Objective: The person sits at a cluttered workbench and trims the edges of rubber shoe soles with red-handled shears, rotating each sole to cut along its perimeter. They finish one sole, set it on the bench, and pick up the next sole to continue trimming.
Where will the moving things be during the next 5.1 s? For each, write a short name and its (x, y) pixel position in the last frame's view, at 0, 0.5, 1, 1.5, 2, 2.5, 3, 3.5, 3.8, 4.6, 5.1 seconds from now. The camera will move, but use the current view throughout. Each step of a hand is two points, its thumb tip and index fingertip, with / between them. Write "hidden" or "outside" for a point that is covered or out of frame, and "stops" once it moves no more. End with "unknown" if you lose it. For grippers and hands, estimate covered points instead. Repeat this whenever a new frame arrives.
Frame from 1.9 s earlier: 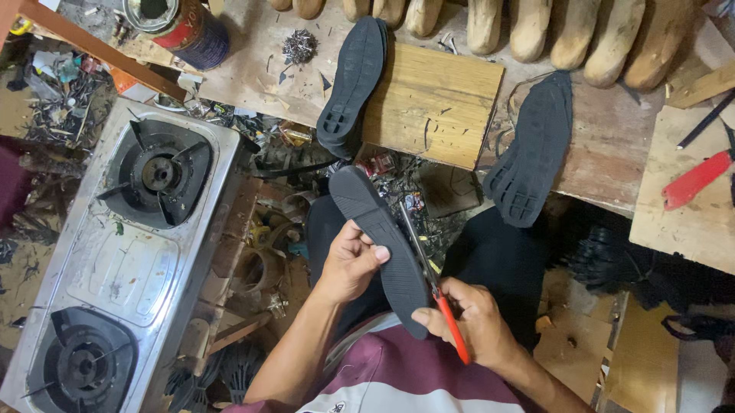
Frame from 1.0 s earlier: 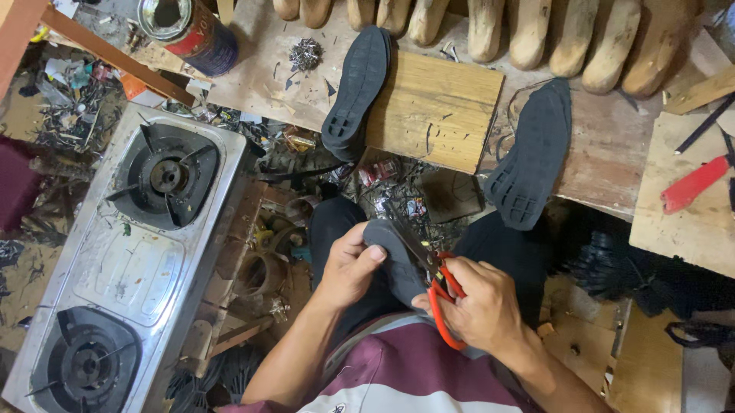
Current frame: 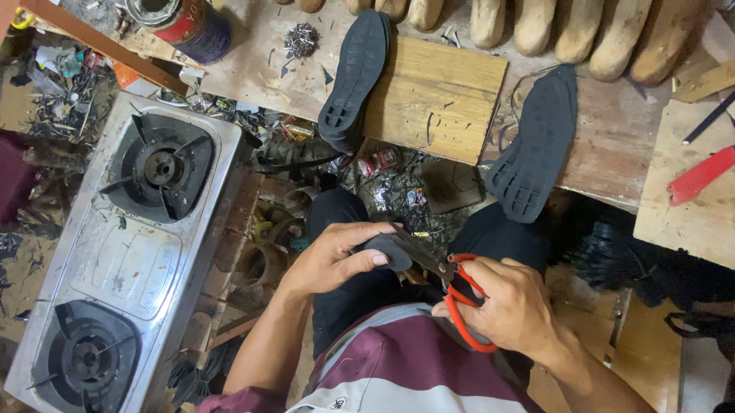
red-handled shears: (447, 271) (468, 280) (456, 254) (452, 249) (466, 259) (476, 268) (486, 258) (455, 280) (451, 285) (509, 280) (525, 246)
black rubber shoe sole: (388, 251) (384, 248) (355, 257) (370, 275) (366, 287) (358, 299) (361, 271) (358, 75) (361, 64) (355, 67) (355, 67)
black rubber shoe sole: (539, 143) (539, 143) (539, 143) (539, 143) (539, 143) (539, 143) (539, 143) (539, 143) (539, 143) (540, 140) (483, 248)
left hand: (384, 259)/(394, 231) (376, 254)/(385, 220) (324, 198)/(383, 186) (362, 217)/(404, 220) (371, 226)/(405, 266) (378, 240)/(402, 284) (382, 232)/(398, 222) (364, 116)/(332, 92) (365, 102)/(335, 82) (539, 202)/(542, 168) (462, 259)/(478, 242)
right hand: (435, 317)/(456, 270) (463, 315)/(487, 291) (446, 286)/(473, 259) (448, 282)/(474, 250) (464, 292)/(488, 251) (480, 302)/(496, 258) (486, 294)/(506, 256) (452, 306)/(467, 288) (446, 309)/(462, 298) (486, 293)/(495, 274) (486, 272)/(498, 250)

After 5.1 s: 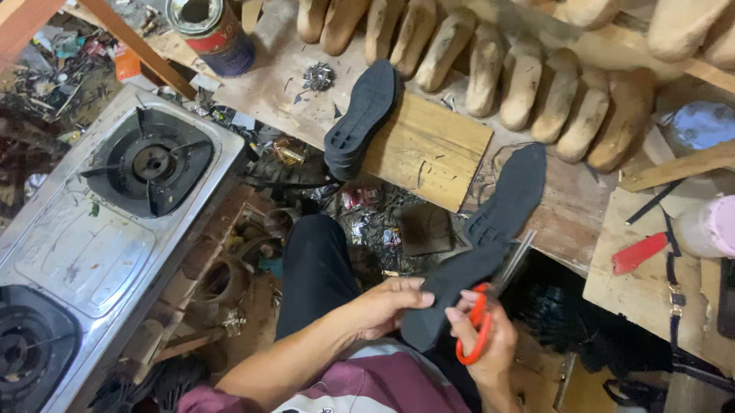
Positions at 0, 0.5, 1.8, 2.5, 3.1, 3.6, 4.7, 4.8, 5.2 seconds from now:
red-handled shears: (488, 294) (434, 306) (438, 316) (426, 328) (434, 328) (435, 328) (420, 292) (419, 291) (420, 301)
black rubber shoe sole: (452, 289) (321, 212) (394, 253) (371, 235) (387, 245) (392, 249) (383, 266) (384, 270) (375, 272)
left hand: (431, 297)/(447, 284) (355, 253)/(357, 234) (385, 268)/(393, 238) (376, 255)/(376, 230) (392, 263)/(395, 241) (397, 264)/(402, 242) (370, 261)/(374, 238) (372, 266)/(377, 243) (364, 272)/(371, 250)
right hand: (451, 314)/(463, 294) (419, 333)/(427, 311) (413, 326)/(424, 312) (414, 350)/(418, 335) (418, 339)/(423, 339) (419, 332)/(415, 327) (398, 317)/(422, 287) (395, 318)/(420, 286) (402, 326)/(423, 306)

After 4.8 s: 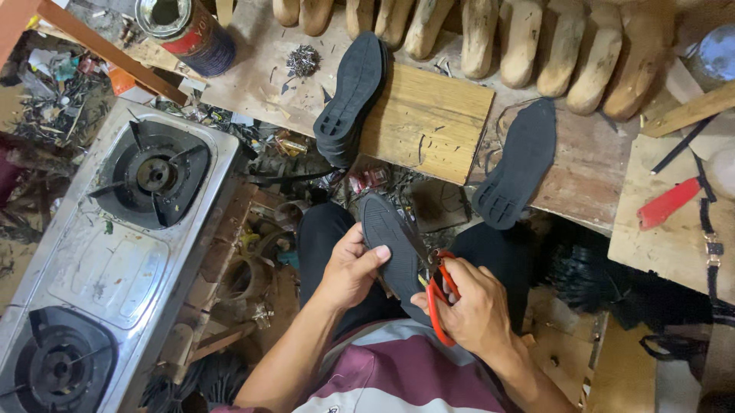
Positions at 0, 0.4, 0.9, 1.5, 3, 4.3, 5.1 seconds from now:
red-handled shears: (434, 270) (437, 280) (435, 279) (442, 277) (453, 288) (458, 316) (458, 318)
black rubber shoe sole: (396, 252) (387, 256) (389, 262) (385, 257) (377, 264) (376, 290) (382, 296)
left hand: (384, 250)/(387, 226) (377, 256)/(382, 234) (380, 265)/(386, 243) (375, 259)/(384, 241) (367, 266)/(382, 247) (360, 293)/(390, 256) (366, 300)/(400, 254)
right hand: (414, 300)/(435, 265) (421, 307)/(440, 285) (414, 312)/(437, 286) (426, 312)/(444, 278) (442, 324)/(463, 294) (459, 360)/(473, 324) (461, 362)/(478, 330)

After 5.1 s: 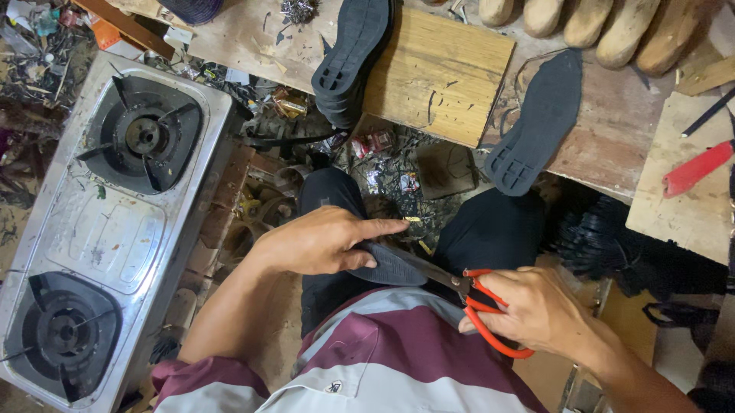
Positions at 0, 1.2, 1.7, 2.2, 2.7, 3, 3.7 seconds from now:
red-handled shears: (463, 287) (462, 246) (440, 255) (440, 266) (437, 264) stops
black rubber shoe sole: (386, 264) (371, 183) (361, 185) (356, 190) (349, 196) (350, 197) (362, 214)
left hand: (370, 268)/(406, 221) (374, 202)/(371, 176) (365, 205)/(360, 174) (343, 197)/(353, 178) (363, 216)/(356, 182) (352, 207)/(357, 186) (367, 220)/(365, 198)
right hand: (465, 330)/(484, 299) (435, 264)/(446, 244) (423, 285)/(443, 249) (428, 293)/(451, 280) (425, 293)/(446, 274) (421, 298)/(442, 276) (417, 296)/(436, 267)

